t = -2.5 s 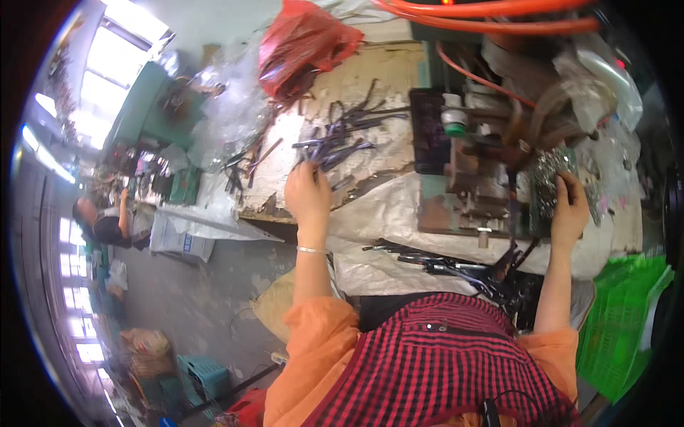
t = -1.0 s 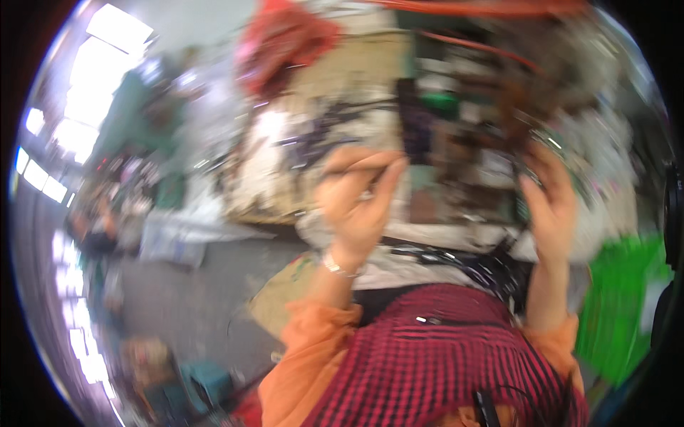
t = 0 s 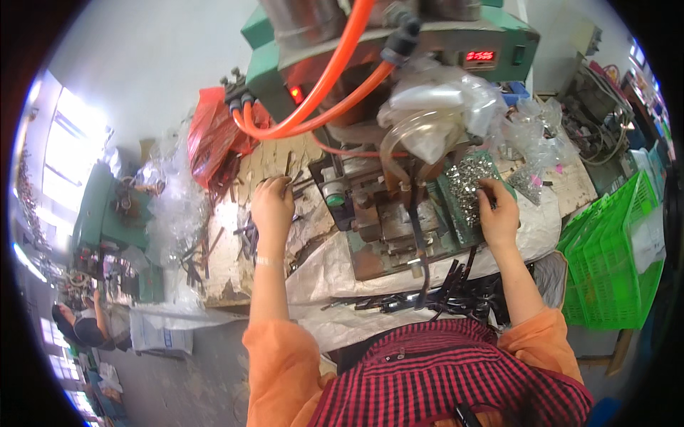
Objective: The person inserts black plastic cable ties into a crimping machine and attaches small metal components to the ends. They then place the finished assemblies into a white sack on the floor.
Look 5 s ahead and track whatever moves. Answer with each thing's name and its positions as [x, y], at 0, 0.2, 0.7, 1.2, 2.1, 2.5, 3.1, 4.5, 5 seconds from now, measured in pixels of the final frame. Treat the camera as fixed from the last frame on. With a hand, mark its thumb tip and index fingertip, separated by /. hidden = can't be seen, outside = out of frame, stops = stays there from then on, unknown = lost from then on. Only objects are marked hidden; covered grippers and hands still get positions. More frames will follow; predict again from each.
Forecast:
black plastic strip: hidden hidden [273, 224] [287, 226] [422, 230] [437, 250] [437, 250] hidden hidden
left hand: [292, 191]/[290, 184] [289, 189]/[288, 186] [271, 217]/[273, 218] [293, 220]/[297, 217] [435, 255]/[432, 251] [316, 217]/[313, 212] [274, 176]/[266, 172] [432, 254]/[431, 250] [344, 266]/[343, 261]
right hand: [481, 194]/[483, 186] [481, 196]/[482, 188] [488, 205]/[488, 198] [428, 200]/[439, 176] [489, 190]/[491, 185] [500, 202]/[499, 196] [504, 211]/[504, 203] [474, 202]/[480, 189] [503, 191]/[503, 184]

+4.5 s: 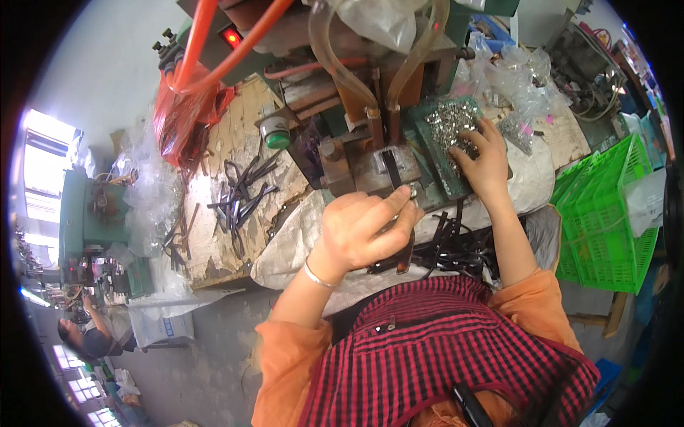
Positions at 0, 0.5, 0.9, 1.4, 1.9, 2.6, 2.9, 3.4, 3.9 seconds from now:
black plastic strip: [398, 188] [400, 202] [400, 202] [400, 202] [400, 202] hidden hidden hidden hidden
black plastic strip: hidden hidden hidden [263, 167] [270, 201] [389, 183] [399, 198] stops
left hand: [413, 211]/[410, 207] [315, 233]/[311, 228] [255, 142]/[246, 143] [259, 181]/[262, 178] [258, 197]/[255, 192] [413, 209]/[410, 210] [387, 240]/[385, 236] [268, 150]/[265, 148] [243, 173]/[249, 183]
right hand: [457, 149]/[463, 135] [490, 137]/[489, 130] [471, 127]/[472, 119] [470, 159]/[468, 150] [398, 149]/[407, 123] [462, 150]/[466, 141] [465, 141]/[466, 136] [458, 138]/[458, 131] [465, 159]/[464, 146]

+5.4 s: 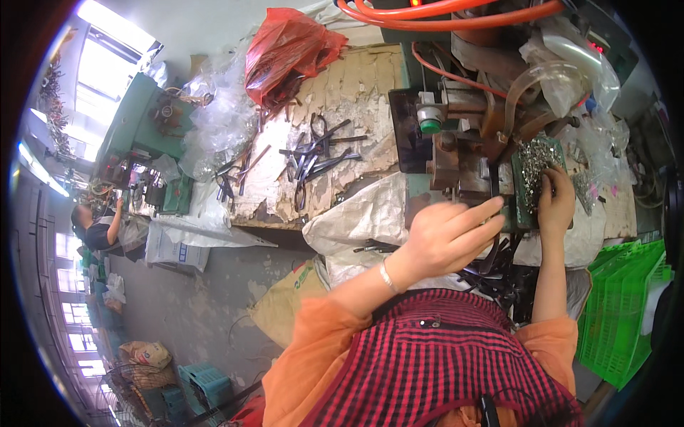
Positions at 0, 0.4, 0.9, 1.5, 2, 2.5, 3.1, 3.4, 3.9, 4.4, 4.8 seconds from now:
black plastic strip: [496, 192] [493, 215] [493, 215] [493, 215] hidden hidden hidden hidden hidden hidden hidden
large bundle of black plastic strips: [315, 155] [315, 155] [315, 155] [315, 155] [315, 155] [318, 155] [325, 155] [322, 157] [327, 155] [335, 151] [271, 131]
left hand: [482, 230]/[489, 222] [331, 151]/[317, 132] [322, 152]/[319, 135] [394, 162]/[402, 151] [338, 161]/[317, 140] [324, 179]/[303, 137] [336, 177]/[297, 145] [338, 179]/[310, 142] [336, 174]/[316, 131] [338, 160]/[329, 151] [283, 128]/[278, 132]
right hand: [550, 180]/[551, 172] [547, 170]/[548, 160] [569, 209]/[569, 200] [499, 162]/[516, 140] [526, 187]/[531, 162] [513, 241]/[509, 233] [351, 130]/[365, 118] [329, 136]/[333, 136] [351, 140]/[354, 128] [364, 140]/[363, 130] [327, 166]/[327, 155]

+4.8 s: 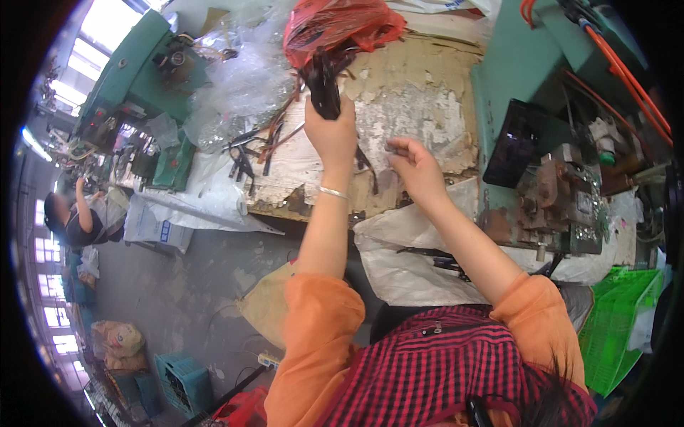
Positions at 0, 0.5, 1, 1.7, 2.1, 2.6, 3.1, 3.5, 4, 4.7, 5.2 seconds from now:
large bundle of black plastic strips: [328, 101] [330, 136] [345, 142] [399, 158] [381, 169] [406, 179] stops
small bundle of black plastic strips: [242, 158] [242, 158] [242, 158] [242, 158] [242, 158] [246, 161] [248, 164] [249, 163] [205, 154] [211, 172] [185, 167]
left hand: [347, 101]/[337, 105] [338, 125]/[341, 131] [356, 144]/[345, 140] [402, 173]/[385, 145] [379, 187]/[359, 149] [243, 140]/[231, 165] [248, 143]/[240, 156] [245, 148]/[237, 151] [204, 131]/[204, 139] [221, 174]/[213, 176] [189, 155]/[193, 160]
right hand: [390, 157]/[388, 144] [372, 175]/[377, 181] [359, 192]/[377, 141] [383, 155]/[378, 156] [379, 146]/[372, 154] [400, 155]/[394, 165] [398, 161]/[392, 171] stops

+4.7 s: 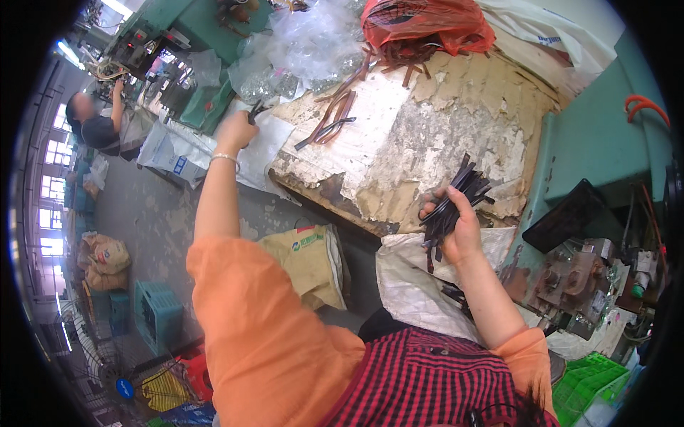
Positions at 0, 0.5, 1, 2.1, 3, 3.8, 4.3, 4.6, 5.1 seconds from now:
large bundle of black plastic strips: [452, 207] [450, 205] [454, 209] [354, 168] [454, 257] [467, 258] [472, 253] [420, 194] [356, 134]
small bundle of black plastic strips: [248, 123] [220, 111] [261, 138] [295, 110] [453, 138] [401, 138] [421, 98] [353, 90] [285, 123]
bunch of brown plastic strips: [332, 120] [332, 120] [332, 120] [334, 93] [491, 156] [485, 151] stops
left hand: [257, 128]/[248, 127] [228, 98]/[231, 104] [268, 120]/[259, 132] [314, 117]/[308, 111] [468, 151]/[469, 141] [423, 128]/[423, 127] [436, 97]/[427, 86] [369, 87]/[367, 87] [302, 111]/[292, 109]
right hand: [452, 187]/[440, 193] [452, 188]/[440, 193] [464, 184]/[450, 189] [339, 153]/[338, 158] [436, 253]/[432, 249] [458, 245]/[451, 245] [459, 244]/[454, 241] [400, 187]/[399, 184] [338, 132]/[345, 133]

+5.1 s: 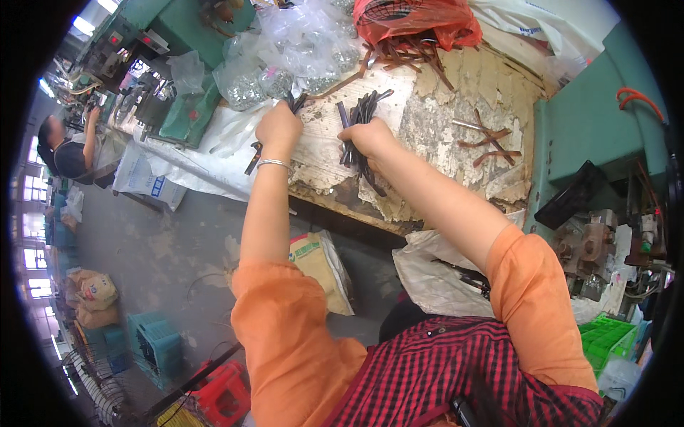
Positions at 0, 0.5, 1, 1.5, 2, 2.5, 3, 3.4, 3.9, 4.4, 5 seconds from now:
large bundle of black plastic strips: [360, 133] [331, 145] [341, 133] [399, 162] [617, 298] stops
small bundle of black plastic strips: [278, 128] [267, 149] [279, 133] hidden hidden hidden hidden hidden hidden hidden hidden
pile of black strips with metal ends: [470, 278] [470, 278] [470, 278] [470, 278] [470, 278] [470, 278] [476, 284] [529, 323] [543, 335] stops
white woven sack sheet: [438, 269] [438, 269] [438, 269] [438, 269] [438, 269] [438, 269] [438, 269] [438, 269] [438, 269] [438, 269] [475, 254]
left hand: [296, 113]/[283, 113] [319, 118]/[296, 108] [344, 143]/[332, 131] [424, 179]/[414, 152] [615, 303]/[618, 291] [563, 335]/[571, 321] [488, 283]/[478, 261] [550, 345]/[551, 315] [509, 335]/[507, 325] [500, 344]/[501, 335] [510, 276]/[511, 263]
right hand: [341, 133]/[347, 134] [336, 134]/[338, 141] [441, 219]/[434, 202] [538, 312]/[538, 299] [544, 359]/[546, 352] [535, 344]/[544, 333] [517, 312]/[530, 292] [540, 335]/[536, 330] [513, 292]/[518, 278] [527, 310]/[532, 298] [524, 311]/[531, 300]

